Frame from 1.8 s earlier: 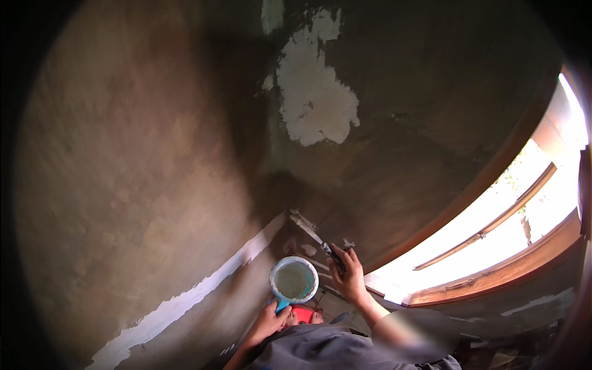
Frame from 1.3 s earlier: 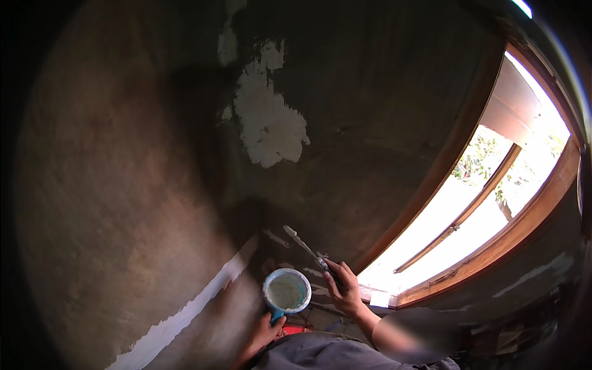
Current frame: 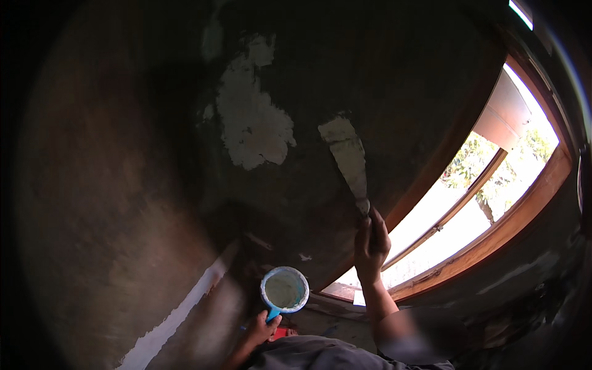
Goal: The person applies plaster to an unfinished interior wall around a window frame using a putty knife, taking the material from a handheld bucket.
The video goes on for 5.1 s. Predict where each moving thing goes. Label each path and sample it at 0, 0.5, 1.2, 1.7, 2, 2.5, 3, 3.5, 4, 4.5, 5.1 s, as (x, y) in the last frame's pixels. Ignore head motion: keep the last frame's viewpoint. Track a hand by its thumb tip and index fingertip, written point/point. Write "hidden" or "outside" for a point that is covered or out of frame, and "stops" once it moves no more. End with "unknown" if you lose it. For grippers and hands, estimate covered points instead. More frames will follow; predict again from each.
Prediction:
metal putty knife: (356, 183) (351, 197) (351, 172) (353, 177) (346, 181) (350, 181) (349, 180) (358, 183) (367, 198) (358, 187) (351, 189)

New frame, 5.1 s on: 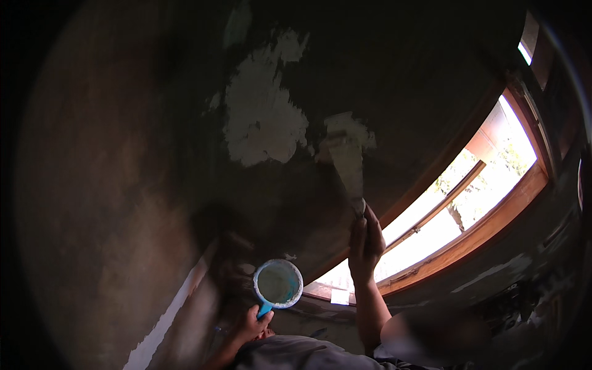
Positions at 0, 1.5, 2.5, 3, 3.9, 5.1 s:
metal putty knife: (354, 187) (334, 185) (329, 215) (332, 206) (359, 202) (375, 205)
right hand: (360, 217)/(360, 201) (349, 217)/(350, 207) (339, 239)/(336, 235) (333, 231)/(329, 231) (357, 226)/(351, 233) (379, 230)/(376, 232)

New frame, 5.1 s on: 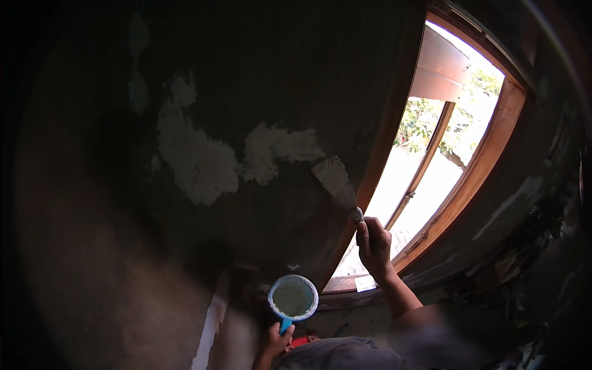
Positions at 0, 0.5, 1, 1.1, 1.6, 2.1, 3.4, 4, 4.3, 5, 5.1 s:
metal putty knife: (346, 196) (351, 192) (359, 181) (358, 170) (339, 177) (329, 197) (314, 204) (307, 283) (293, 298) (299, 299) (300, 299)
right hand: (359, 219)/(358, 221) (365, 216)/(361, 220) (370, 208)/(365, 213) (371, 202)/(365, 207) (351, 208)/(348, 212) (338, 222)/(338, 227) (328, 221)/(330, 217) (331, 284)/(330, 278) (306, 299)/(308, 295) (314, 294)/(313, 292) (316, 293)/(315, 291)

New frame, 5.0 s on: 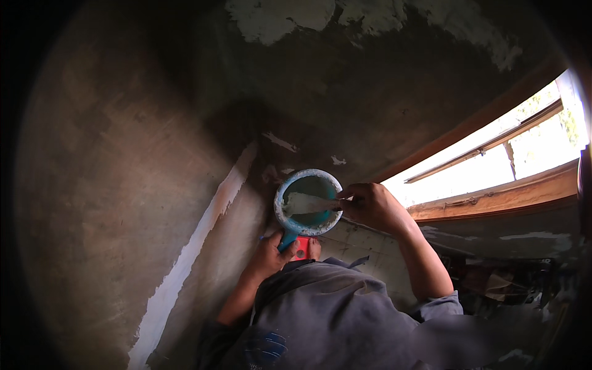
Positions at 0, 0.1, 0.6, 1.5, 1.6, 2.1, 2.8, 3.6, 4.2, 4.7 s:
blue handled plaster bucket: (308, 203) (306, 202) (301, 195) (294, 186) (294, 185) (296, 180) (286, 181) stops
metal putty knife: (324, 203) (325, 205) (314, 208) (317, 202) (319, 202) (320, 195) (377, 92) (394, 67) (423, 69) (431, 69)
left hand: (299, 243)/(290, 243) (298, 242)/(289, 243) (299, 236)/(290, 235) (299, 227)/(294, 231) (301, 226)/(293, 228) (299, 225)/(292, 228) (293, 225)/(285, 233) stops
right hand: (345, 205)/(343, 202) (348, 205)/(347, 202) (336, 222)/(333, 211) (341, 223)/(334, 220) (344, 221)/(337, 222) (350, 214)/(340, 217) (407, 126)/(397, 134) (428, 106)/(416, 108) (457, 109)/(448, 116) (463, 113)/(452, 113)

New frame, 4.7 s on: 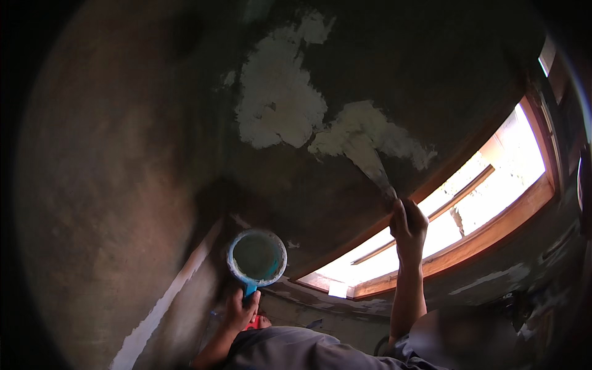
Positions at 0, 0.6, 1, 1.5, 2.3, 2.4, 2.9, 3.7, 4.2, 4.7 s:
metal putty knife: (378, 174) (396, 173) (401, 170) (378, 168) (427, 140) (420, 146) (428, 144) (418, 166) (410, 186) (421, 193)
right hand: (398, 203)/(391, 204) (418, 200)/(414, 194) (422, 192)/(414, 188) (397, 186)/(394, 177) (455, 150)/(450, 141) (444, 156)/(439, 147) (458, 155)/(453, 146) (442, 182)/(435, 176) (424, 213)/(420, 202) (428, 221)/(424, 210)

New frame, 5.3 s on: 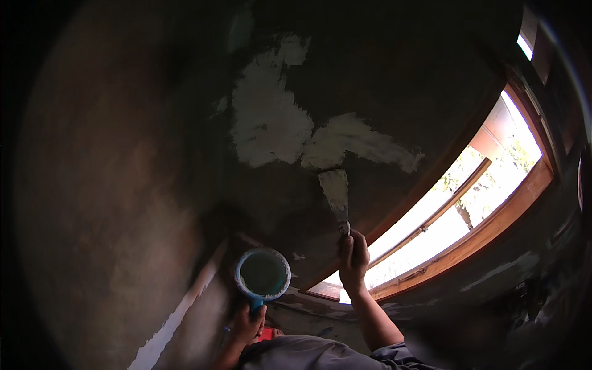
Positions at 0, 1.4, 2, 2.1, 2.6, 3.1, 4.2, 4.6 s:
metal putty knife: (340, 211) (319, 208) (328, 193) (332, 191) (343, 202) (348, 207) (359, 185) (380, 197)
right hand: (347, 235)/(343, 232) (326, 227)/(326, 224) (335, 220)/(332, 218) (337, 219)/(334, 217) (347, 228)/(344, 228) (355, 231)/(350, 232) (367, 214)/(364, 213) (382, 225)/(376, 223)

